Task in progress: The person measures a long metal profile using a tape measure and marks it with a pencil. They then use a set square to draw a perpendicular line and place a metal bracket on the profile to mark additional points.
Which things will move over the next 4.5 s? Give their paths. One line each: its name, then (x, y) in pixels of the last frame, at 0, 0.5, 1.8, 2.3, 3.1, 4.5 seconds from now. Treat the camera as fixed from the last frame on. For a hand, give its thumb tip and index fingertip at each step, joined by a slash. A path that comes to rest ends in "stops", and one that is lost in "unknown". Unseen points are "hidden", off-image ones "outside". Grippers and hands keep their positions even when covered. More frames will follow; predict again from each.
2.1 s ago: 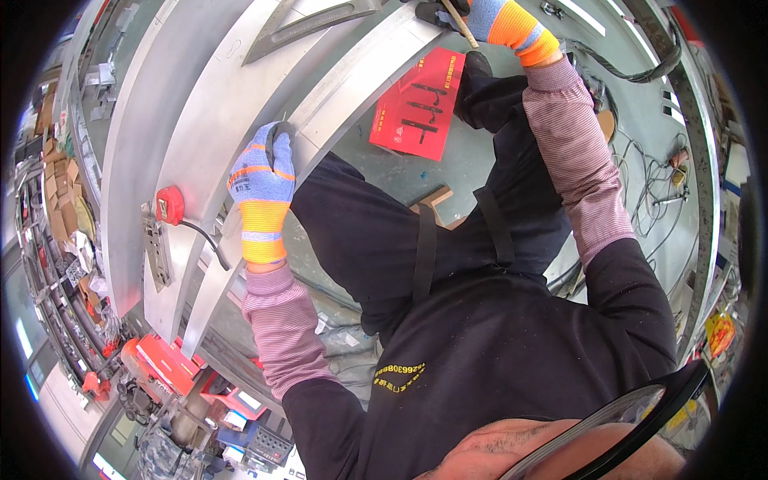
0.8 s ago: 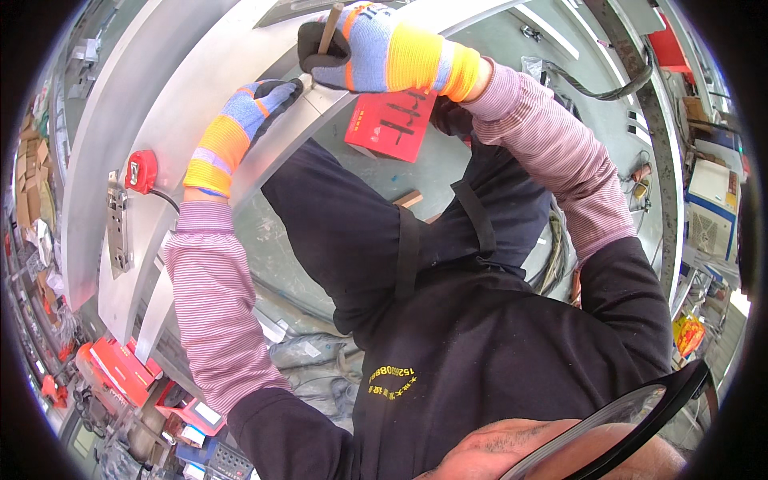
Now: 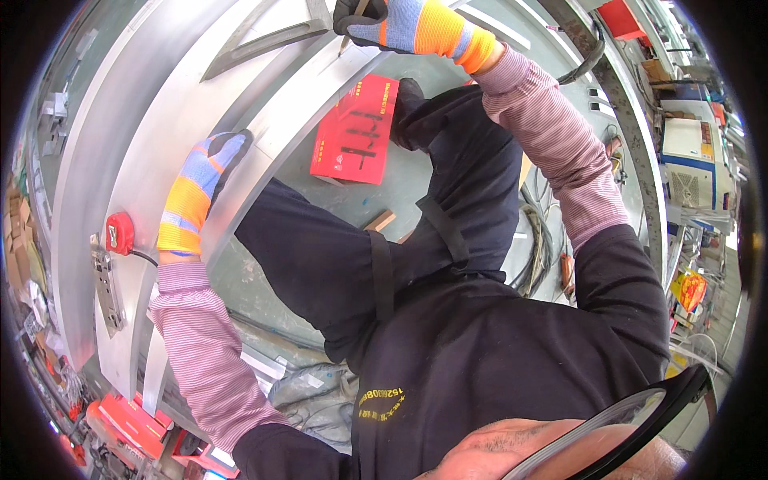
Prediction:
wooden pencil: (355, 18) (372, 12) (384, 35) (322, 76) (435, 1) (420, 28)
thin metal straightedge strip: (286, 94) (284, 91) (288, 89) (279, 103) (299, 78) (309, 84)
left hand: (244, 137)/(241, 138) (238, 143)/(233, 141) (239, 137)/(234, 140) (247, 134)/(246, 136) (245, 132)/(238, 125) (216, 207)/(207, 183)
right hand: (350, 29)/(362, 24) (367, 25)/(369, 21) (367, 55)/(358, 40) (298, 110)/(305, 83) outside (404, 21)/outside

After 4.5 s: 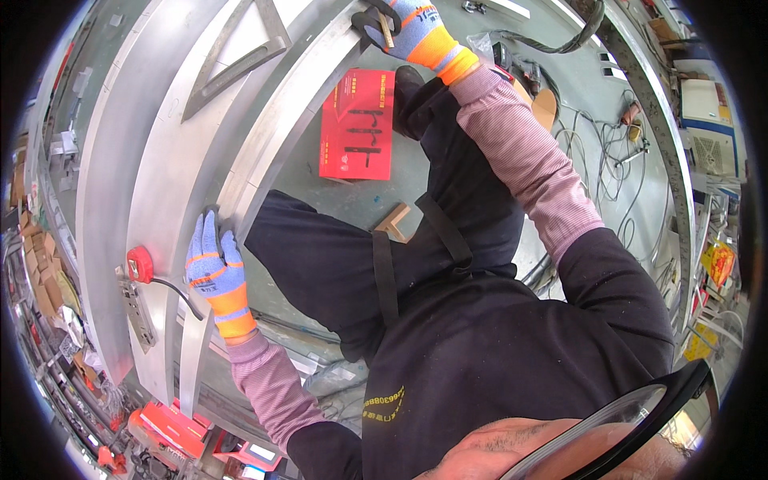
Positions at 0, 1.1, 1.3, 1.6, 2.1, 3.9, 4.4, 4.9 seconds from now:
wooden pencil: (383, 23) (359, 47) (349, 49) (367, 63) (365, 63) (347, 43) (345, 45) (343, 49)
thin metal straightedge strip: (281, 106) (268, 118) (266, 121) (259, 135) (257, 139) (267, 117) (265, 118) (275, 113)
left hand: (221, 231)/(209, 210) (223, 230)/(210, 208) (223, 231)/(211, 210) (224, 229)/(211, 207) (222, 229)/(210, 208) (224, 231)/(210, 211) (220, 230)/(209, 210) (253, 130)/(252, 131)
right hand: (365, 19)/outside (350, 60)/(322, 38) (350, 66)/(321, 46) (346, 65)/(325, 48) (344, 65)/(323, 49) (345, 65)/(316, 48) (345, 67)/(317, 53) (341, 68)/(312, 47)

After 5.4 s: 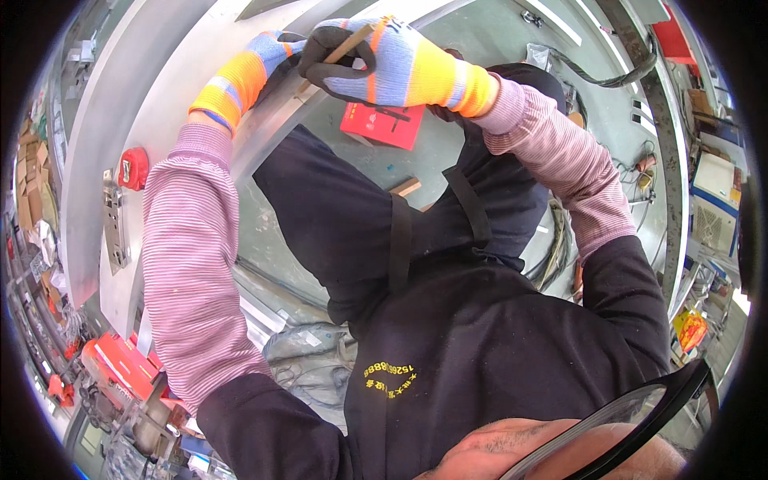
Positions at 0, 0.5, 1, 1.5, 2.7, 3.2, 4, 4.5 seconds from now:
wooden pencil: (336, 56) (330, 58) (382, 32) outside (455, 9) (447, 2) stops
thin metal straightedge strip: (293, 82) (292, 82) (320, 63) (344, 38) (331, 52) (334, 42) stops
left hand: (309, 49)/(300, 50) (311, 46)/(303, 44) (308, 48)/(294, 51) (311, 49)/(308, 49) (269, 111)/(272, 80) (264, 115)/(267, 82) (264, 114)/(267, 82) (264, 106)/(264, 78)
right hand: (321, 78)/(318, 61) (311, 84)/(316, 62) (374, 57)/(359, 38) outside outside (435, 3)/outside (435, 12)/outside (437, 5)/outside

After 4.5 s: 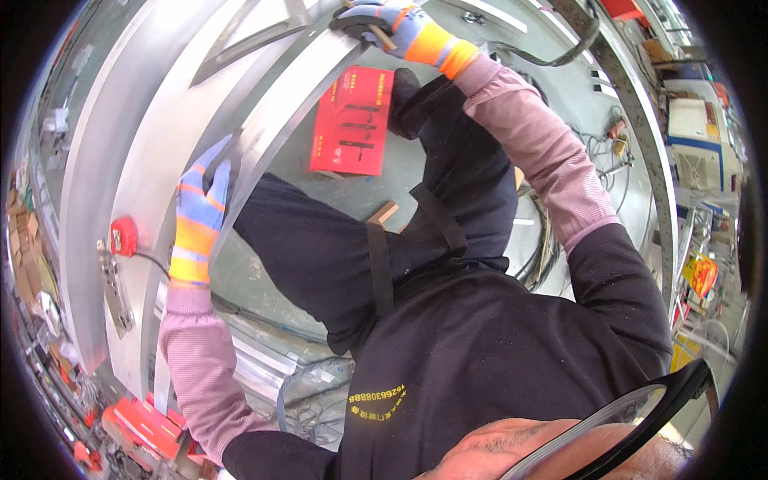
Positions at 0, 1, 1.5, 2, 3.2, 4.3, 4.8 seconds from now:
wooden pencil: (373, 26) (283, 104) (292, 108) (370, 20) (296, 75) (281, 91) (270, 109)
thin metal straightedge strip: (280, 91) (260, 122) (261, 121) (291, 87) (272, 108) hidden (256, 126)
left hand: (231, 159)/(227, 133) (239, 134)/(245, 133) (244, 139)/(245, 140) (234, 146)/(237, 139) (238, 137)/(244, 137) unknown
right hand: (370, 31)/(344, 19) (276, 133)/(264, 100) (292, 132)/(275, 103) (363, 42)/(365, 40) (287, 104)/(289, 72) (271, 119)/(277, 91) (265, 134)/(271, 107)

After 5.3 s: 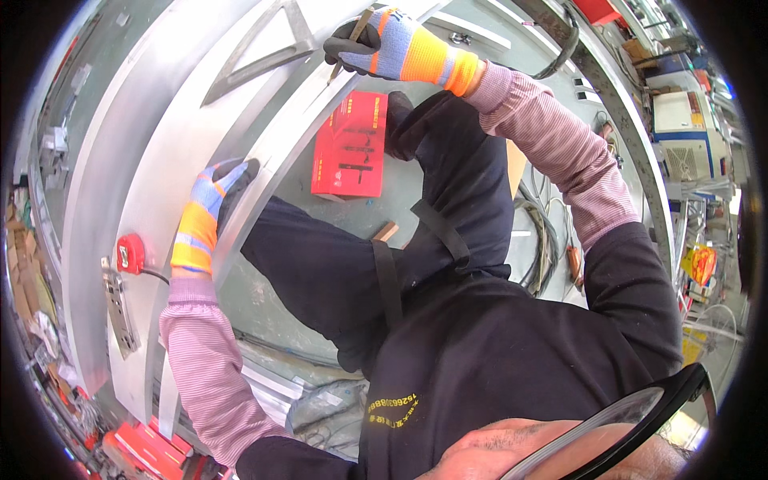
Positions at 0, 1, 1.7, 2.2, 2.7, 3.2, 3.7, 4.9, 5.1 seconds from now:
wooden pencil: (352, 43) (468, 64) hidden hidden hidden hidden hidden (384, 204) (432, 141)
red tape measure: (130, 253) (130, 253) (130, 253) (130, 253) (130, 253) (130, 253) (127, 247) (390, 243) (438, 137)
thin metal straightedge strip: (292, 113) (305, 74) (124, 175) (140, 188) (142, 189) (175, 120) (170, 177) stops
left hand: (241, 165)/(242, 159) (230, 175)/(222, 153) (158, 285)/(142, 275) (182, 302)/(168, 293) (180, 299)/(164, 291) (163, 165)/(151, 159) (137, 234)/(109, 239) (373, 259)/(363, 252) (236, 334)/(245, 317)
right hand: (329, 62)/(351, 49) (452, 67)/(449, 43) (447, 71)/(444, 48) (396, 33)/(377, 46) (381, 28)/(370, 35) (382, 31)/(373, 46) (407, 27)/(387, 48) (400, 244)/(368, 213) (455, 120)/(431, 98)

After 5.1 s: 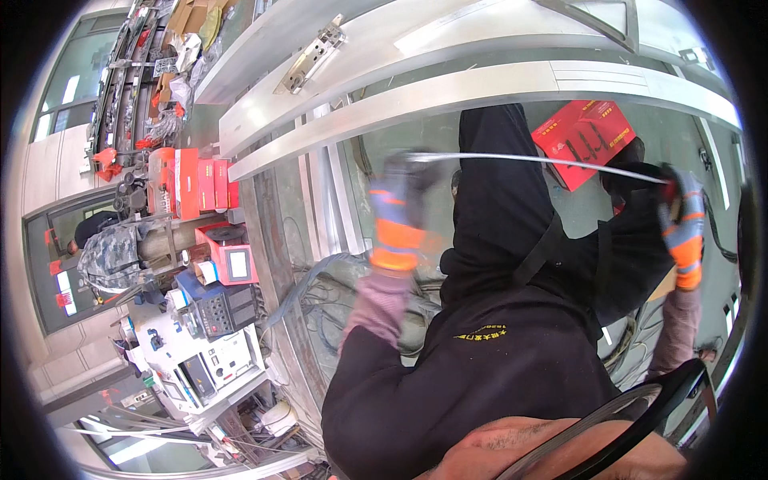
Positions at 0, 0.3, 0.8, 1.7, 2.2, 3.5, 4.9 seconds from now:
wooden pencil: (651, 195) (699, 199) (636, 123) (657, 124) (674, 101) hidden (647, 165)
red tape measure: (670, 192) (699, 196) (625, 148) (643, 120) (668, 114) (674, 115) (657, 227)
left hand: (402, 158)/(419, 155) (262, 186)/(267, 178) (268, 176)/(280, 167) (280, 161)/(293, 156) (384, 135)/(398, 138) (404, 146)/(413, 146) (401, 142)/(385, 100)
right hand: (671, 201)/(673, 169) (696, 200)/(698, 177) (617, 154)/(620, 127) (631, 128)/(650, 106) (646, 106)/(664, 93) (648, 102)/(663, 95) (633, 222)/(638, 201)

